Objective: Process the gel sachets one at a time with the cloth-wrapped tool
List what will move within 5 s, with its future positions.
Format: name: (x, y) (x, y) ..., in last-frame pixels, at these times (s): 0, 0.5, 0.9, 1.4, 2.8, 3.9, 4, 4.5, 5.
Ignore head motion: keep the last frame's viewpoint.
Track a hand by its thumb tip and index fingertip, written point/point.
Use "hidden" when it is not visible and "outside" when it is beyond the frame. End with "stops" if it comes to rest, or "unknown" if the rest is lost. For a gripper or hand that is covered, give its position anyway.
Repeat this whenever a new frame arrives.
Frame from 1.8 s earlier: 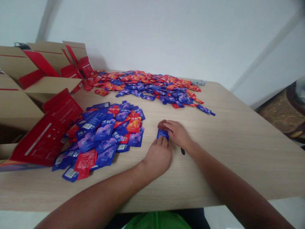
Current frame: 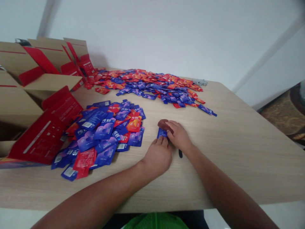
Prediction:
brown cloth-wrapped tool: (166, 127) (165, 134) (166, 129) (175, 122) (168, 129) (171, 123) (167, 129) (166, 128) (172, 123)
right hand: (169, 131)/(164, 123) (169, 135)/(162, 127) (169, 132)/(164, 124) (176, 125)/(174, 116) (171, 131)/(166, 124) (174, 127)/(170, 119) (170, 131)/(165, 124) (168, 131)/(163, 124) (174, 127)/(171, 119)

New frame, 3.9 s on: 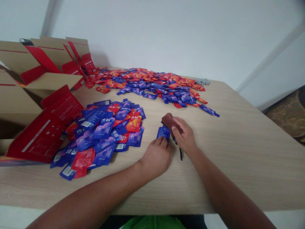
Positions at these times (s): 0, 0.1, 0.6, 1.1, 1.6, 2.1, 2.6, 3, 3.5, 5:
brown cloth-wrapped tool: (171, 124) (166, 129) (165, 129) (172, 124) (166, 127) (169, 127) (164, 129) (169, 125) (164, 132) (179, 124)
left hand: (171, 154)/(168, 150) (170, 154)/(170, 148) (171, 153)/(170, 147) (170, 153)/(168, 150) (170, 153)/(169, 148) (171, 154)/(169, 150) (170, 153)/(169, 148) (170, 153)/(168, 149) (170, 153)/(169, 148) (169, 148)/(164, 143)
right hand: (174, 127)/(170, 119) (170, 132)/(164, 124) (168, 131)/(163, 124) (174, 127)/(171, 119) (169, 130)/(165, 123) (171, 130)/(167, 123) (167, 132)/(162, 125) (172, 127)/(168, 120) (167, 134)/(161, 128) (180, 128)/(177, 120)

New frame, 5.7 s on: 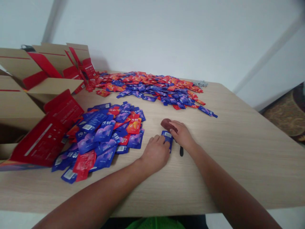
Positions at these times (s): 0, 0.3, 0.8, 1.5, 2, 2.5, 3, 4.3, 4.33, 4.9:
brown cloth-wrapped tool: (170, 127) (170, 127) (168, 135) (168, 133) (175, 126) (168, 134) (172, 129) (174, 127) (174, 127) (167, 134)
blue gel sachet: (167, 139) (167, 139) (167, 141) (167, 144) (168, 139) (169, 145) (168, 139) (168, 139) (168, 139) (169, 146)
right hand: (171, 130)/(167, 123) (172, 129)/(168, 122) (170, 139)/(163, 130) (170, 136)/(165, 127) (177, 129)/(174, 120) (169, 137)/(163, 130) (173, 132)/(170, 124) (175, 131)/(173, 123) (175, 130)/(173, 122) (168, 137)/(163, 130)

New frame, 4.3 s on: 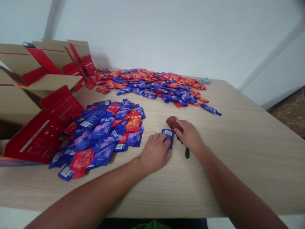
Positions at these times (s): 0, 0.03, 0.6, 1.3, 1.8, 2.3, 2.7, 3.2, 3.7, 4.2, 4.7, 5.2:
brown cloth-wrapped tool: (175, 125) (175, 125) (168, 132) (172, 128) (174, 125) (168, 132) (173, 127) (171, 130) (168, 131) (175, 126) (167, 132) (169, 130)
blue gel sachet: (168, 137) (168, 137) (169, 144) (168, 138) (168, 138) (169, 144) (168, 138) (168, 141) (169, 145) (168, 138) (170, 146) (169, 141)
right hand: (176, 129)/(174, 121) (176, 128)/(174, 120) (169, 136)/(163, 128) (173, 132)/(170, 122) (175, 129)/(172, 120) (169, 135)/(164, 126) (173, 131)/(171, 122) (172, 132)/(169, 122) (169, 135)/(164, 127) (175, 129)/(174, 121) (168, 135)/(163, 128) (170, 133)/(167, 125)

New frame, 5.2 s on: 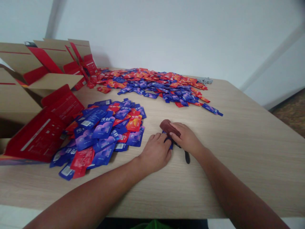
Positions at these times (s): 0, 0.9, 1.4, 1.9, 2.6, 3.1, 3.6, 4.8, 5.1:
brown cloth-wrapped tool: (170, 130) (169, 132) (174, 127) (171, 132) (171, 129) (176, 126) (174, 128) (169, 132) (169, 130)
blue gel sachet: (170, 141) (170, 145) (169, 138) (170, 143) (169, 140) (164, 136) (163, 134) (168, 137) (170, 138)
left hand: (171, 151)/(171, 145) (171, 151)/(171, 145) (171, 151)/(171, 145) (172, 151)/(171, 145) (172, 150)/(171, 145) (167, 145)/(160, 134) (161, 141)/(162, 124) (170, 151)/(173, 147) (168, 147)/(173, 146)
right hand: (171, 133)/(168, 124) (170, 136)/(165, 128) (175, 131)/(173, 122) (173, 133)/(170, 124) (173, 133)/(170, 123) (176, 130)/(174, 121) (174, 131)/(172, 122) (171, 135)/(166, 129) (171, 134)/(167, 126)

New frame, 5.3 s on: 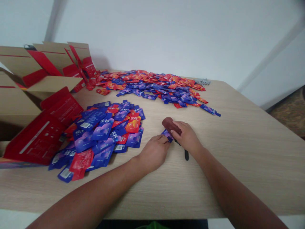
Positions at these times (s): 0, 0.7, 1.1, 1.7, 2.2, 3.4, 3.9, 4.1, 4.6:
blue gel sachet: (168, 135) (171, 146) (171, 147) (170, 141) (171, 149) (171, 148) (170, 142) (170, 141) (171, 148)

